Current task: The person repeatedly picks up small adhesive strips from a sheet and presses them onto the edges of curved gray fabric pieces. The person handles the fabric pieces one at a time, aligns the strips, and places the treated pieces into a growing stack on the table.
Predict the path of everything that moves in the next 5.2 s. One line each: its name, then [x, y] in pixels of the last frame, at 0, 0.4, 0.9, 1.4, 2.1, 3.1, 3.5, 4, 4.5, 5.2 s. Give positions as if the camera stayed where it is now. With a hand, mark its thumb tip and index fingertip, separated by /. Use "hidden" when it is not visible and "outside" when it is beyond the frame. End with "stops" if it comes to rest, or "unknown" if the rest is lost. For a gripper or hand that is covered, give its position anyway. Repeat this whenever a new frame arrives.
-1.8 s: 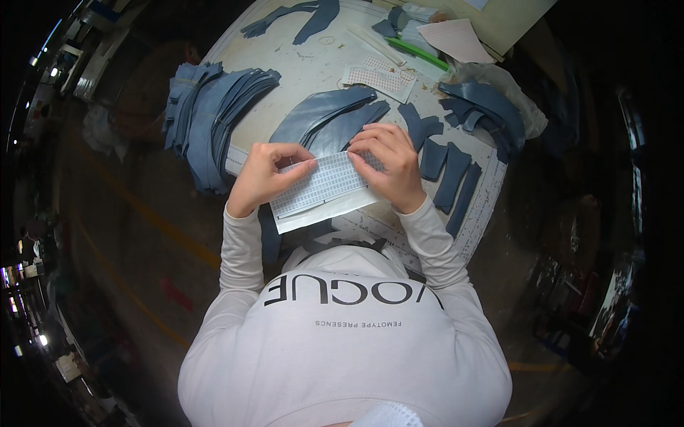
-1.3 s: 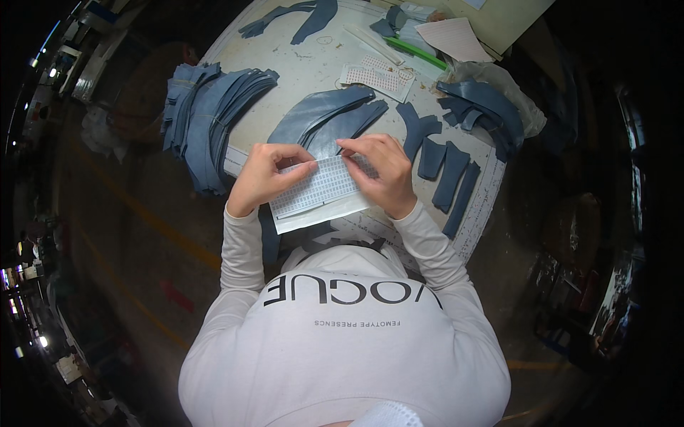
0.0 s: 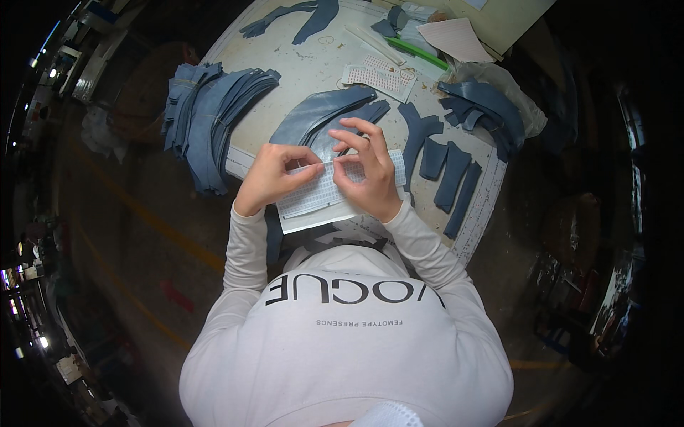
blue-printed sticker sheet: [329, 193] [325, 176] [276, 106] [270, 119] stops
bunch of curved gray fabric pieces: [327, 141] [327, 141] [327, 141] [327, 141] hidden hidden hidden hidden [382, 123] hidden
left hand: [317, 169]/[314, 166] [298, 155]/[297, 155] [270, 100]/[267, 92] [369, 120]/[367, 108] [366, 118]/[366, 105] [368, 116]/[371, 105] [375, 123]/[375, 112] [375, 121]/[374, 108] [355, 102]/[353, 94] [366, 120]/[360, 109]
right hand: [339, 163]/[334, 133] [352, 149]/[369, 114] [400, 111]/[399, 102] [374, 110]/[379, 110] [382, 108]/[385, 108] [391, 110]/[397, 103] [386, 110]/[396, 101] [389, 108]/[400, 99] [373, 108]/[380, 98] [374, 109]/[374, 97]

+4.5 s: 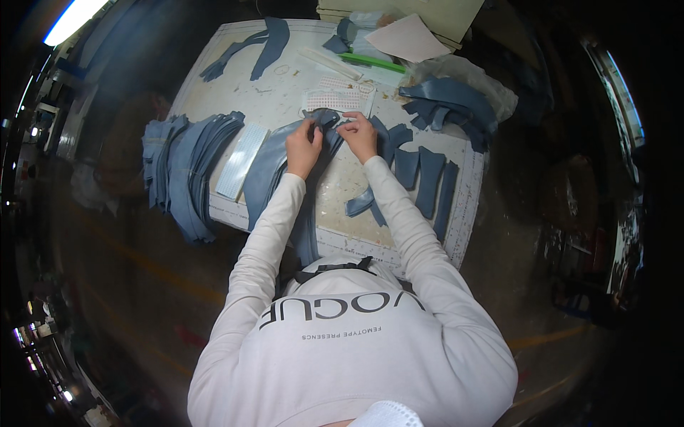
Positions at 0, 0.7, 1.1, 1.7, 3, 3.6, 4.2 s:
left hand: [318, 128]/[315, 121] [333, 143]/[325, 134] [330, 142]/[326, 132] [337, 146]/[327, 137] [332, 139]/[326, 131] [332, 146]/[327, 136] [335, 145]/[327, 138]

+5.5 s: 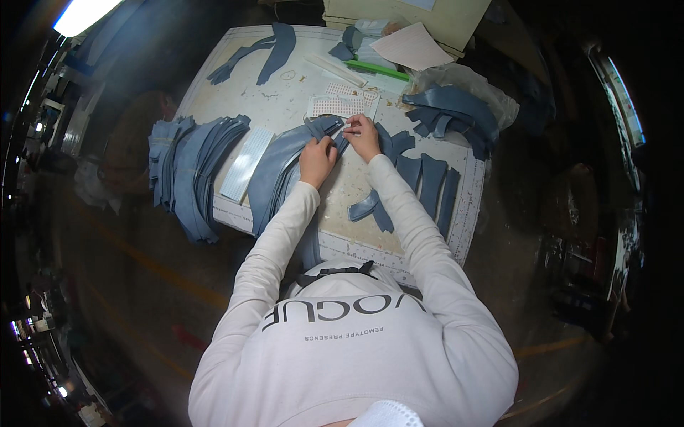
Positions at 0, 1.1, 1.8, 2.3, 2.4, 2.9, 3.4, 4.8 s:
blue-printed sticker sheet: [246, 163] [246, 163] [246, 163] [246, 163] [246, 163] [248, 166] [239, 156] [320, 228]
bunch of curved gray fabric pieces: hidden hidden [310, 170] [265, 126] [274, 121] [272, 164] [265, 163] [265, 163]
left hand: [336, 148]/[331, 141] [339, 148]/[332, 145] [306, 145]/[288, 126] [271, 203]/[283, 192] [255, 195]/[260, 185] [240, 190]/[229, 188] [229, 158]/[226, 155] [288, 211]/[289, 208]
right hand: [344, 136]/[348, 122] [353, 128]/[354, 120] [321, 149]/[333, 145] [281, 89]/[281, 87] [294, 84]/[297, 83] [333, 124]/[341, 103] [345, 155]/[338, 145] [318, 206]/[309, 197]

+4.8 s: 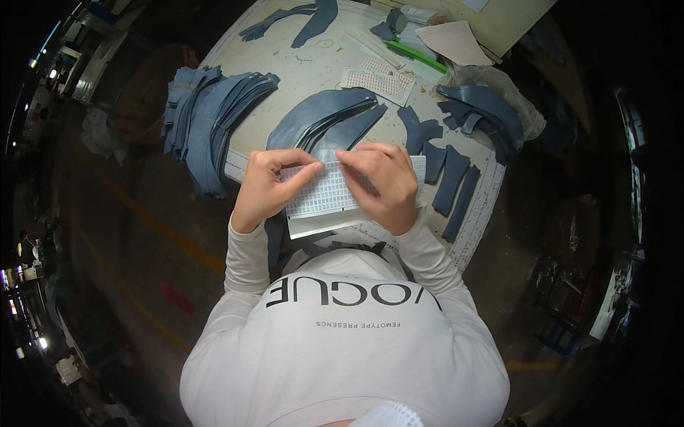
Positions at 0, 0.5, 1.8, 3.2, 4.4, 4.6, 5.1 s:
blue-printed sticker sheet: [340, 194] [341, 186] [261, 121] stops
left hand: [317, 168]/[317, 167] [320, 171]/[319, 165] [335, 110]/[335, 102] [368, 125]/[364, 113] stops
right hand: [349, 168]/[345, 156] [344, 162]/[346, 138] [383, 108]/[387, 110] [377, 108]/[380, 109] [383, 110]/[392, 99] [386, 107]/[394, 100] [381, 110]/[386, 113]

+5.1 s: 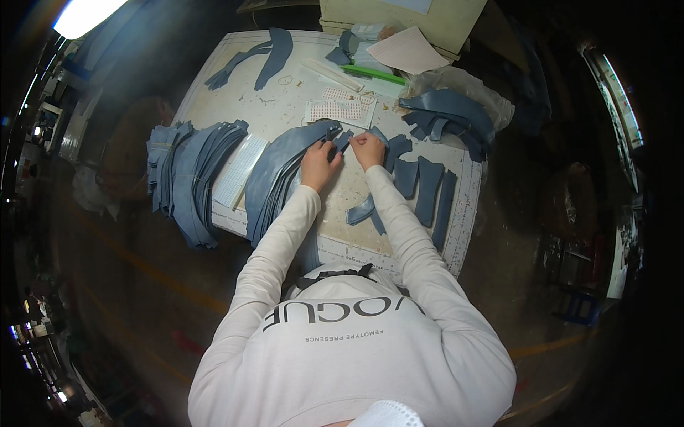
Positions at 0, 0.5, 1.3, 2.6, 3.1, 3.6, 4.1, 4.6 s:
bunch of curved gray fabric pieces: hidden hidden hidden [255, 152] [269, 167] [266, 170] [271, 162] [271, 162]
small gray fabric piece: [395, 147] [395, 147] [395, 147] [395, 147] [395, 147] [395, 147] [395, 147] [385, 162]
left hand: [340, 154]/[333, 147] [336, 150]/[332, 143] [338, 153]/[331, 147] [241, 209]/[242, 196] [257, 213]/[246, 217] [268, 222]/[254, 218] [306, 253]/[303, 265] [298, 242]/[296, 235]
right hand: [350, 139]/[355, 140] [352, 137]/[356, 138] [342, 143]/[345, 141] [302, 90]/[303, 91] [319, 139]/[311, 104] [312, 148]/[294, 130] [315, 176]/[314, 155] [368, 136]/[369, 131]

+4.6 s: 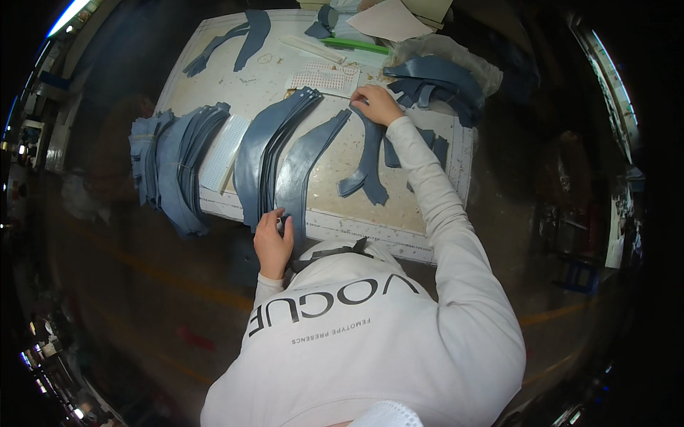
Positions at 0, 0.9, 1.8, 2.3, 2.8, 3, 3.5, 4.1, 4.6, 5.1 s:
red-printed sticker sheet: [325, 78] [325, 78] [325, 78] [325, 78] [320, 64] [312, 42] [325, 54] stops
stack of curved gray fabric pieces: [298, 165] [298, 165] [307, 150] [305, 156] [307, 157] [306, 157] [308, 158] [316, 112] [351, 73] [337, 71]
small gray fabric piece: [373, 130] [377, 124] [369, 116] stops
left hand: [290, 220]/[287, 213] [376, 152]/[373, 141] [309, 167]/[293, 154] [302, 177]/[284, 165] [303, 174]/[287, 170] [303, 174]/[288, 170] [299, 175]/[292, 168] [304, 173]/[311, 170] [219, 118]/[221, 110] [229, 202]/[240, 201]
right hand: [354, 106]/[354, 102] [376, 111]/[371, 104] [341, 122]/[338, 110] [320, 127]/[318, 112] [334, 61]/[332, 58] [330, 41]/[327, 38] [320, 94]/[319, 81] [360, 79]/[356, 70] [376, 77]/[383, 72] [370, 94]/[370, 85]

